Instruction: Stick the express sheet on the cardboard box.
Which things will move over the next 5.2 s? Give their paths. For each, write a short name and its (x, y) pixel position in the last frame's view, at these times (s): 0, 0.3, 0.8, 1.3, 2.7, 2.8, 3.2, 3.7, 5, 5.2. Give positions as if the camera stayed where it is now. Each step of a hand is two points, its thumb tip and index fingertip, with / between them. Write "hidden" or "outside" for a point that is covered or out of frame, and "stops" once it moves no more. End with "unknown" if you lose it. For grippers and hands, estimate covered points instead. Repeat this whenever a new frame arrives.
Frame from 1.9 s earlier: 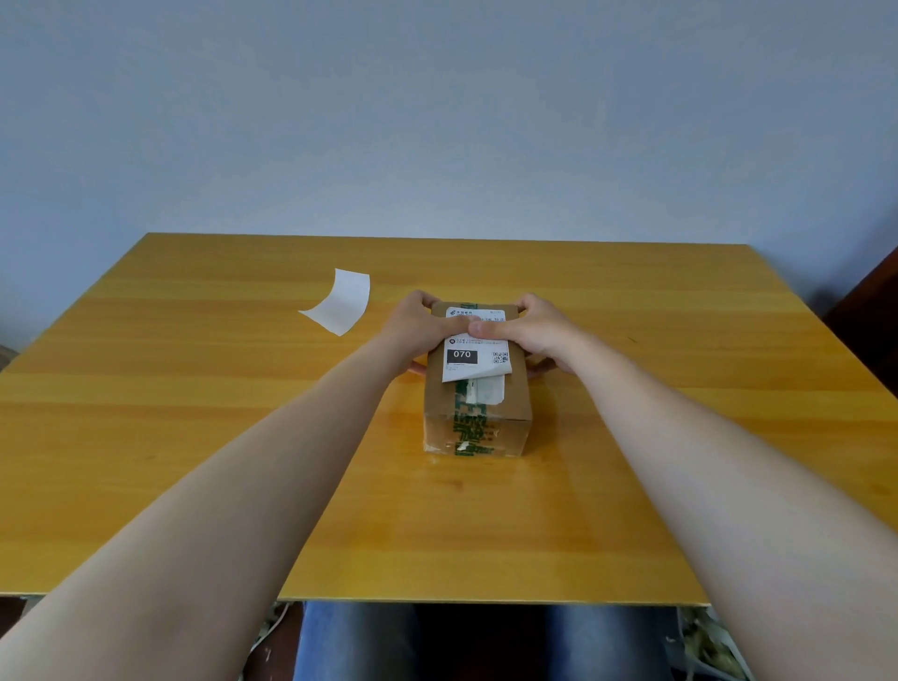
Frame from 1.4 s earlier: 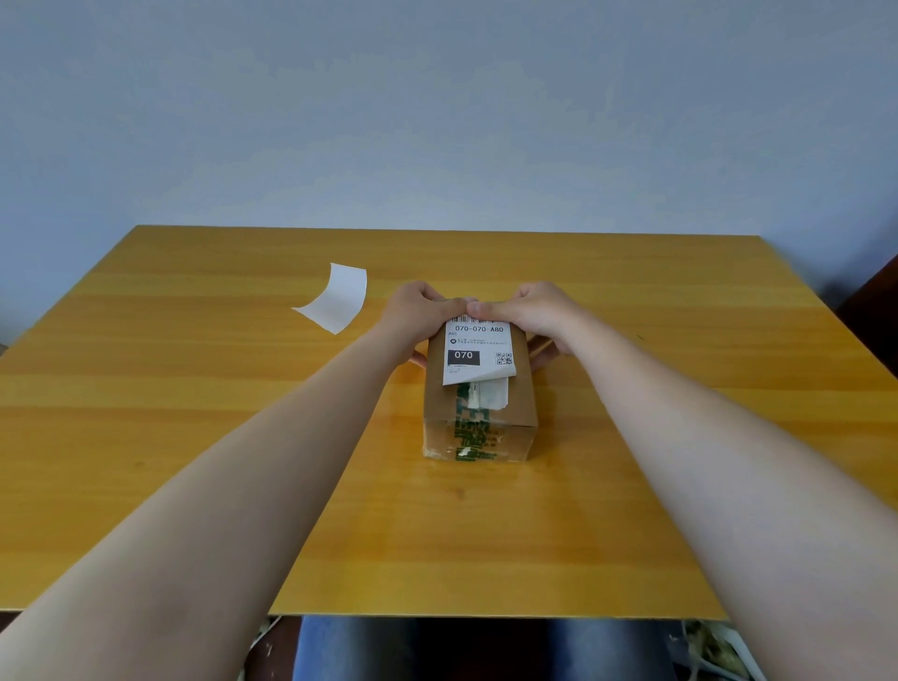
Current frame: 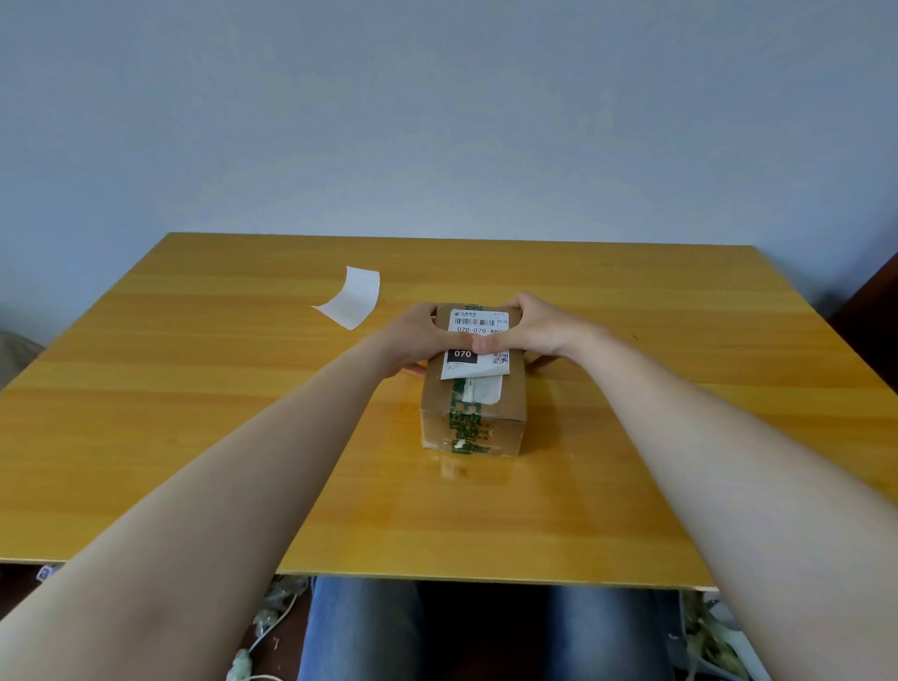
small cardboard box with shipping label: (474, 376) (476, 379) (476, 381) (473, 383) (455, 378) stops
left hand: (485, 335)/(466, 319) (478, 328)/(458, 316) (468, 310)/(451, 317) (463, 304)/(451, 316) (479, 329)/(442, 345) (481, 324)/(438, 343) (475, 306)/(445, 324) (477, 305)/(451, 315) (475, 339)/(459, 345) (474, 331)/(456, 346)
right hand: (471, 343)/(496, 313) (466, 334)/(498, 318) (458, 318)/(498, 332) (456, 309)/(499, 328) (460, 328)/(476, 313) (462, 326)/(478, 314) (462, 313)/(480, 317) (468, 310)/(483, 317) (459, 347)/(461, 305) (461, 334)/(466, 302)

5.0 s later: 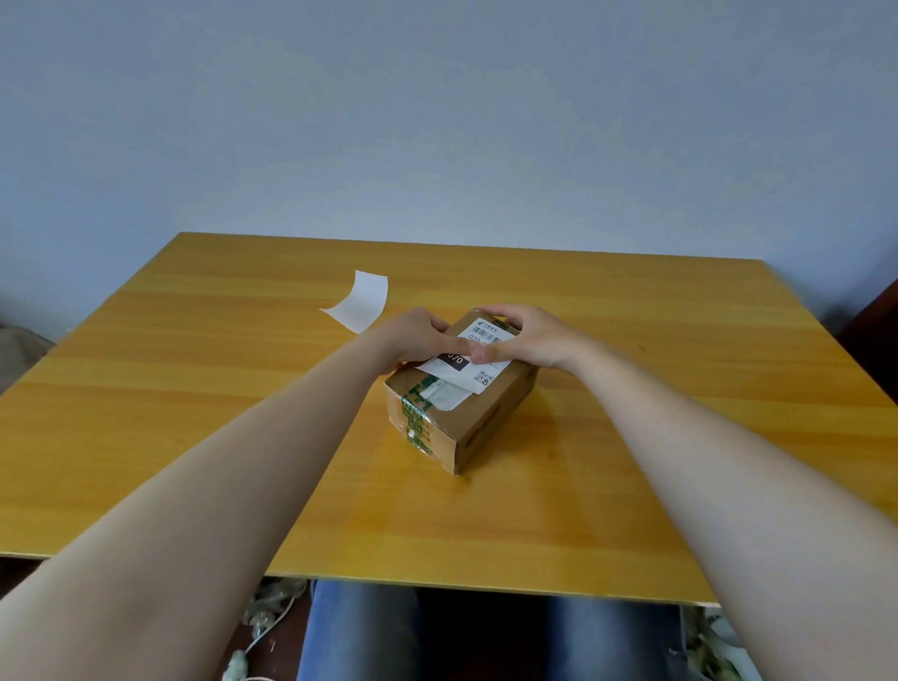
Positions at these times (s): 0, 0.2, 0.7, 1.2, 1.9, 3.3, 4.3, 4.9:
left hand: (483, 347)/(467, 352) (482, 339)/(463, 353) (469, 313)/(454, 340) (475, 331)/(448, 333) (483, 349)/(463, 342) (478, 351)/(425, 300) (476, 334)/(440, 316) (467, 326)/(433, 306)
right hand: (467, 355)/(469, 313) (469, 342)/(474, 310) (461, 323)/(480, 319) (477, 316)/(487, 315) (471, 354)/(496, 319) (472, 328)/(508, 347) (466, 341)/(495, 351) (466, 335)/(499, 357)

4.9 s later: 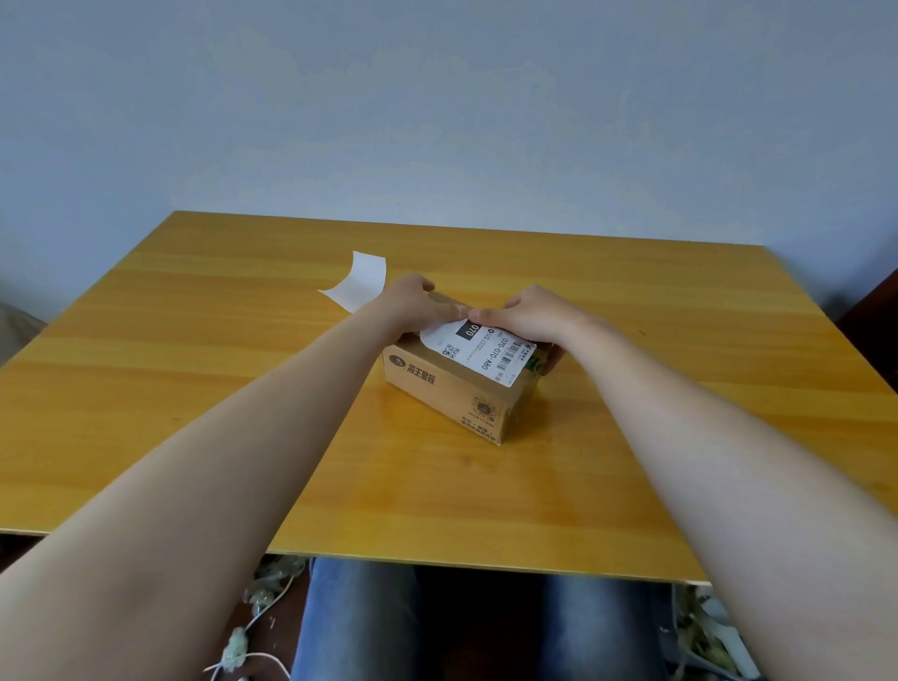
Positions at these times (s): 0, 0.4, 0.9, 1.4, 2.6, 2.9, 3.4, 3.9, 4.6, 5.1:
small cardboard box with shipping label: (462, 369) (466, 371) (468, 372) (467, 372) (470, 372) (475, 370) (474, 376) (474, 376) (467, 374) (436, 376)
left hand: (468, 307)/(432, 287) (477, 342)/(427, 284) (473, 338)/(439, 301) (466, 323)/(438, 303) (465, 292)/(439, 301) (480, 344)/(435, 278) (472, 340)/(444, 302) (468, 318)/(442, 304) (463, 302)/(445, 306) (471, 318)/(435, 305)
right hand: (467, 316)/(499, 339) (465, 318)/(488, 299) (456, 355)/(471, 292) (454, 333)/(465, 291) (473, 285)/(466, 291) (448, 322)/(471, 282) (454, 347)/(472, 293) (456, 324)/(472, 296) (451, 308)/(482, 305) (464, 307)/(498, 315)

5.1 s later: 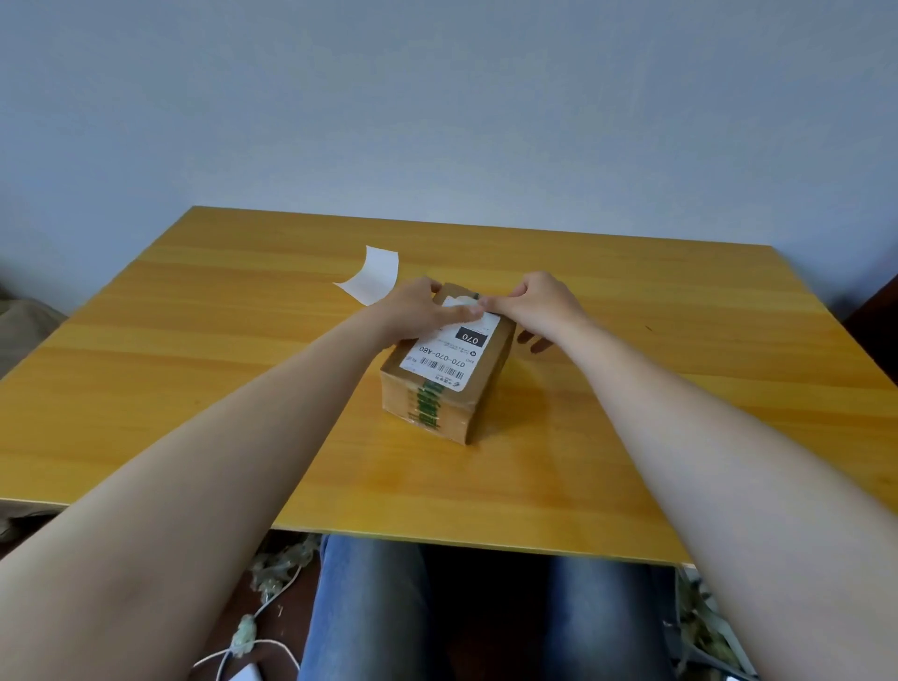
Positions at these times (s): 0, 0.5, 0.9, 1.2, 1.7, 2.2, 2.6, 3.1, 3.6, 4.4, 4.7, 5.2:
small cardboard box with shipping label: (448, 365) (445, 366) (449, 367) (454, 367) (459, 366) (460, 366) (464, 363) (461, 366) (462, 367) (461, 370) (462, 369) (476, 354)
left hand: (483, 309)/(446, 297) (470, 341)/(449, 327) (468, 335)/(449, 330) (478, 322)/(454, 329) (488, 305)/(452, 323) (486, 299)/(453, 317) (479, 319)/(458, 317) (479, 337)/(460, 333) (476, 312)/(449, 322) (476, 288)/(444, 315) (468, 286)/(443, 318) (478, 325)/(449, 307)
right hand: (475, 299)/(508, 307) (456, 331)/(470, 295) (453, 334)/(466, 300) (460, 324)/(481, 294) (469, 308)/(490, 309) (471, 303)/(490, 305) (469, 294)/(483, 282) (465, 342)/(475, 288) (464, 315)/(476, 293) (463, 298)/(481, 299) (466, 296)/(481, 299) (486, 292)/(491, 277)

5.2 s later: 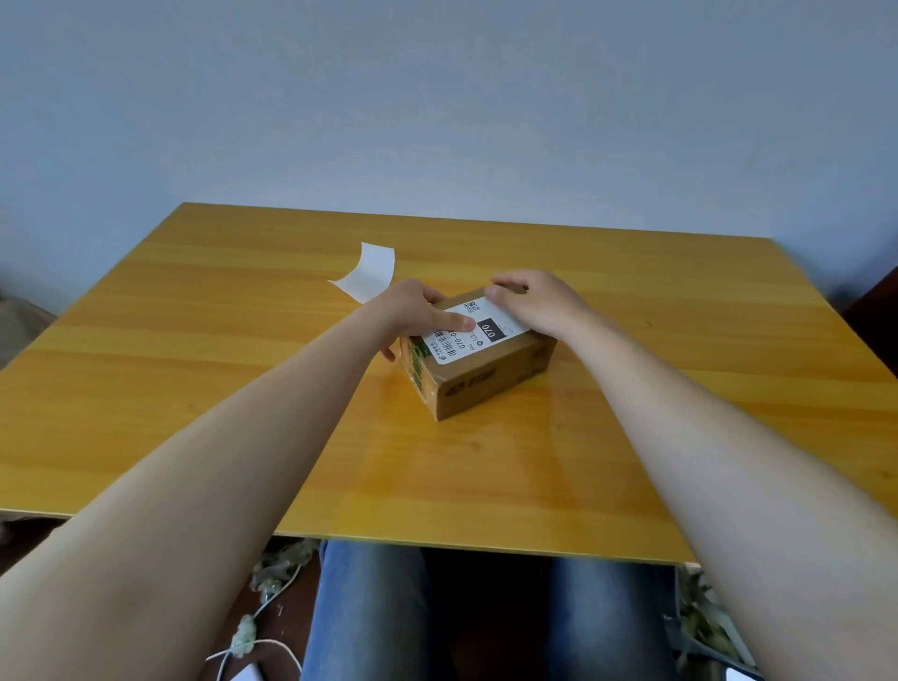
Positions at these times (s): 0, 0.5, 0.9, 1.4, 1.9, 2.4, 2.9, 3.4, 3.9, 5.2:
left hand: (477, 323)/(448, 305) (476, 322)/(444, 315) (481, 306)/(442, 321) (484, 287)/(444, 312) (485, 311)/(437, 300) (479, 325)/(445, 329) (470, 304)/(444, 333) (460, 282)/(444, 286) (472, 330)/(428, 286) (471, 323)/(437, 304)
right hand: (485, 289)/(490, 274) (464, 319)/(485, 277) (470, 305)/(487, 282) (479, 284)/(489, 284) (465, 290)/(487, 280) (465, 324)/(491, 293) (470, 301)/(507, 312) (483, 282)/(512, 316) (461, 336)/(485, 306) (459, 296)/(487, 328)

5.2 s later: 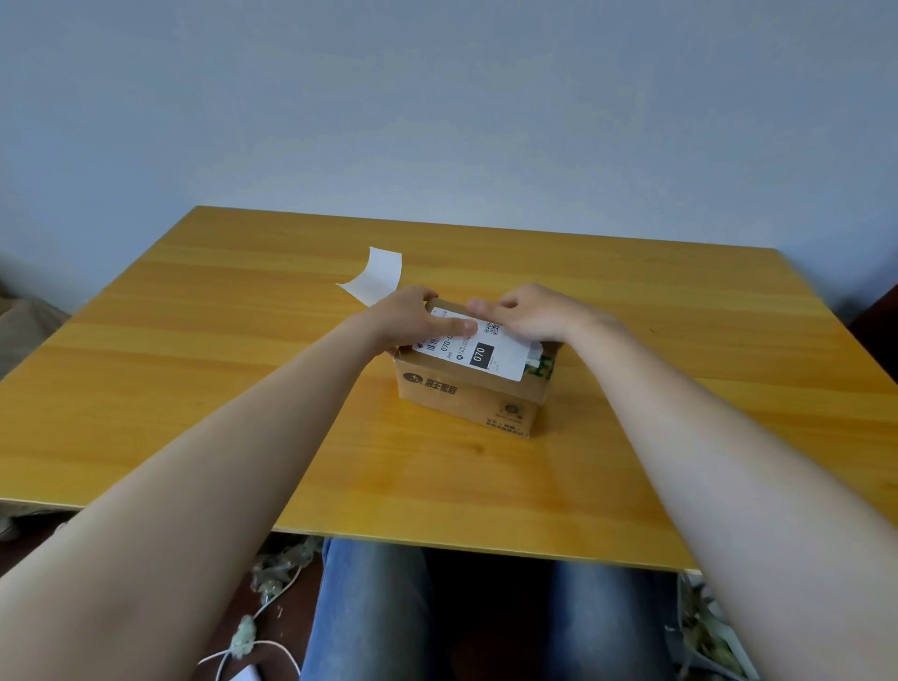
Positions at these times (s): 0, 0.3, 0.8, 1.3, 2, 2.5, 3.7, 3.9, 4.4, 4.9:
small cardboard box with shipping label: (473, 366) (475, 389) (484, 396) (484, 394) (494, 373) (494, 374) (491, 373) (491, 374) stops
left hand: (475, 326)/(443, 308) (476, 348)/(446, 342) (478, 333)/(462, 342) (472, 300)/(451, 329) (498, 346)/(463, 291) (490, 330)/(470, 301) (481, 312)/(477, 296) (487, 326)/(477, 295) (487, 359)/(477, 300) (487, 369)/(471, 303)
right hand: (465, 300)/(492, 332) (464, 358)/(481, 351) (463, 347)/(487, 360) (465, 334)/(494, 360) (485, 337)/(510, 302) (488, 344)/(509, 309) (485, 313)/(492, 289) (483, 328)/(493, 293) (484, 363)/(497, 292) (489, 378)/(505, 299)

